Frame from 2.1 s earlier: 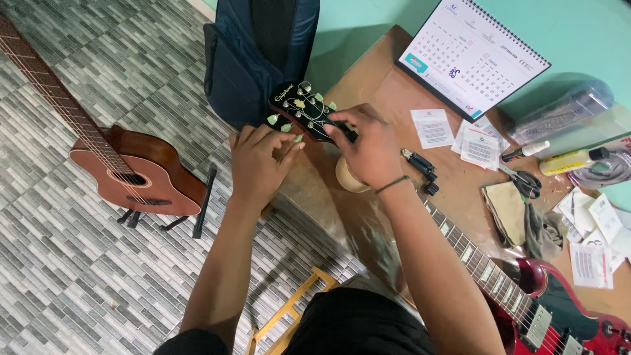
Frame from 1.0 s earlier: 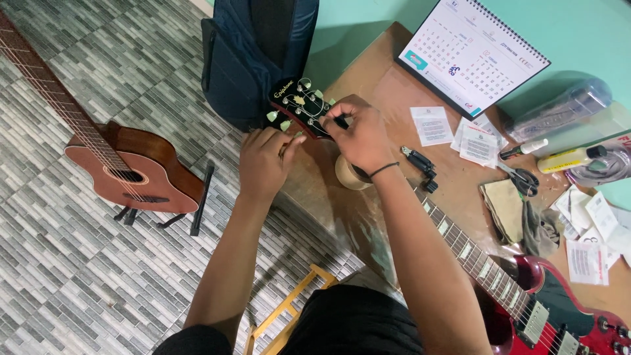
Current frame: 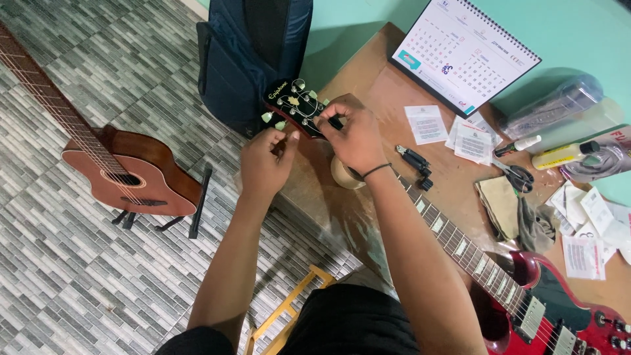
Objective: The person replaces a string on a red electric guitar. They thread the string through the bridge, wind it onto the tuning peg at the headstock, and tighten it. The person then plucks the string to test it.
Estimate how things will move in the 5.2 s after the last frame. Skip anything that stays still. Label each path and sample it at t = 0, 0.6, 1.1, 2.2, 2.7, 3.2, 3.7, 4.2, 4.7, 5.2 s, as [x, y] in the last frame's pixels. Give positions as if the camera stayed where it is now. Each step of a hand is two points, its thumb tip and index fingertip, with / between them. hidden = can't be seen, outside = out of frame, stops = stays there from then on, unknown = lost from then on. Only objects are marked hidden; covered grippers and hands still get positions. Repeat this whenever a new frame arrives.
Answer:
metal guitar string: [436, 234] [435, 234] [438, 232] [459, 238] [458, 238] [445, 230] stops

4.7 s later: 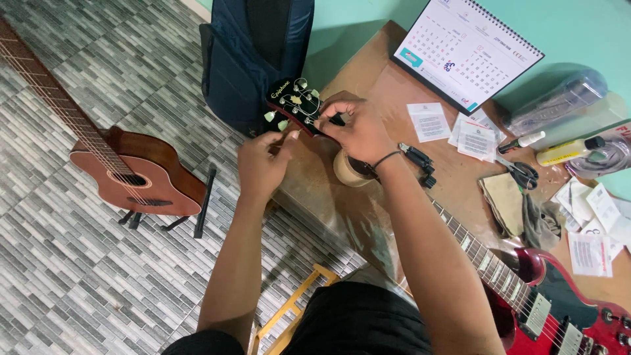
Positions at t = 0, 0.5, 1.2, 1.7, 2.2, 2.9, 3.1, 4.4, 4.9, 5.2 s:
metal guitar string: [447, 226] [446, 226] [443, 226] [431, 230] stops
left hand: [295, 136]/[293, 140] [292, 137]/[293, 146] [294, 134]/[295, 147] [289, 130]/[292, 144] [294, 136]/[288, 134] [293, 131]/[293, 136] [295, 137]/[288, 133] [309, 123]/[298, 133] [305, 127]/[301, 129] [303, 128]/[297, 125]
right hand: [318, 116]/[318, 117] [318, 121]/[318, 122] [318, 122]/[319, 121] [314, 130]/[319, 130] [311, 127]/[312, 132] [310, 129]/[312, 133] [310, 128]/[311, 133] [309, 129]/[311, 132] [327, 160]/[331, 146] [297, 160]/[284, 168]

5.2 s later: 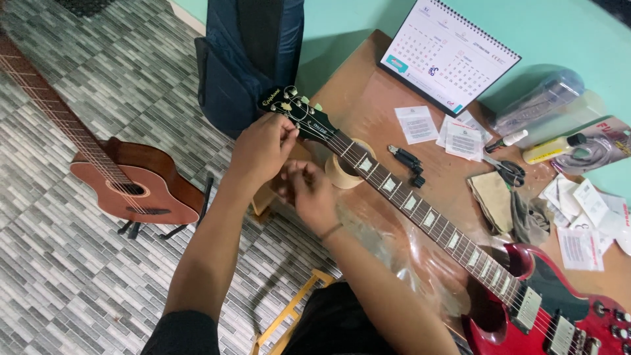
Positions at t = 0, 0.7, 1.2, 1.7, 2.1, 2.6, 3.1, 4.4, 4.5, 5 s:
right hand: [292, 164]/[280, 173] [282, 143]/[283, 149] [287, 143]/[280, 145] [284, 146]/[280, 149] [290, 147]/[284, 148] [280, 143]/[283, 153] [289, 146]/[284, 152] [290, 142]/[281, 149] [286, 143]/[286, 148] [281, 143]/[284, 150]

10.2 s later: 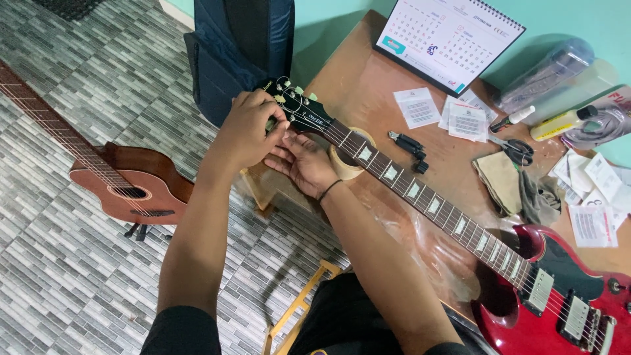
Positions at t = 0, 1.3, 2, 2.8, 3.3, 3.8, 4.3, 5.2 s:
metal guitar string: [428, 214] [413, 198] [428, 216] stops
right hand: [282, 132]/[277, 134] [355, 149]/[361, 138] [297, 143]/[281, 143] [280, 133]/[282, 140] [285, 137]/[278, 135] [275, 133]/[277, 141] [283, 134]/[278, 139] [277, 133]/[275, 139]

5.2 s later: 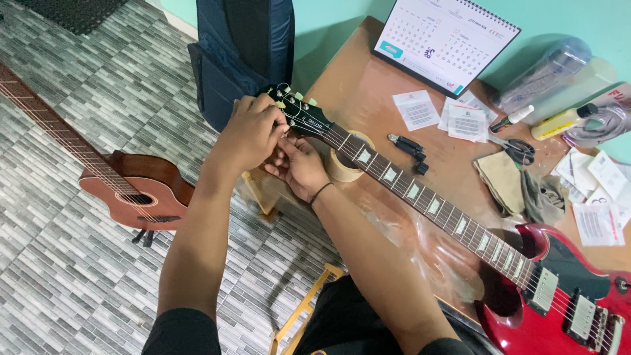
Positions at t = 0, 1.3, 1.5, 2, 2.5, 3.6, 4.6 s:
pale green tuning peg: [283, 137] [283, 136] [283, 136] [286, 135] hidden [301, 138] hidden
metal guitar string: [430, 216] [429, 214] [429, 214] [431, 213] [452, 228] [468, 235] [472, 240]
left hand: [283, 126]/[276, 127] [282, 125]/[276, 127] [283, 126]/[276, 127] [284, 126]/[277, 127] [318, 139]/[319, 126] [456, 225]/[447, 219] [564, 312]/[559, 307]
right hand: [278, 136]/[277, 142] [280, 138]/[277, 143] [279, 135]/[280, 144] [285, 139]/[278, 140] [371, 182]/[379, 167] [482, 249]/[487, 244] outside/[623, 350]

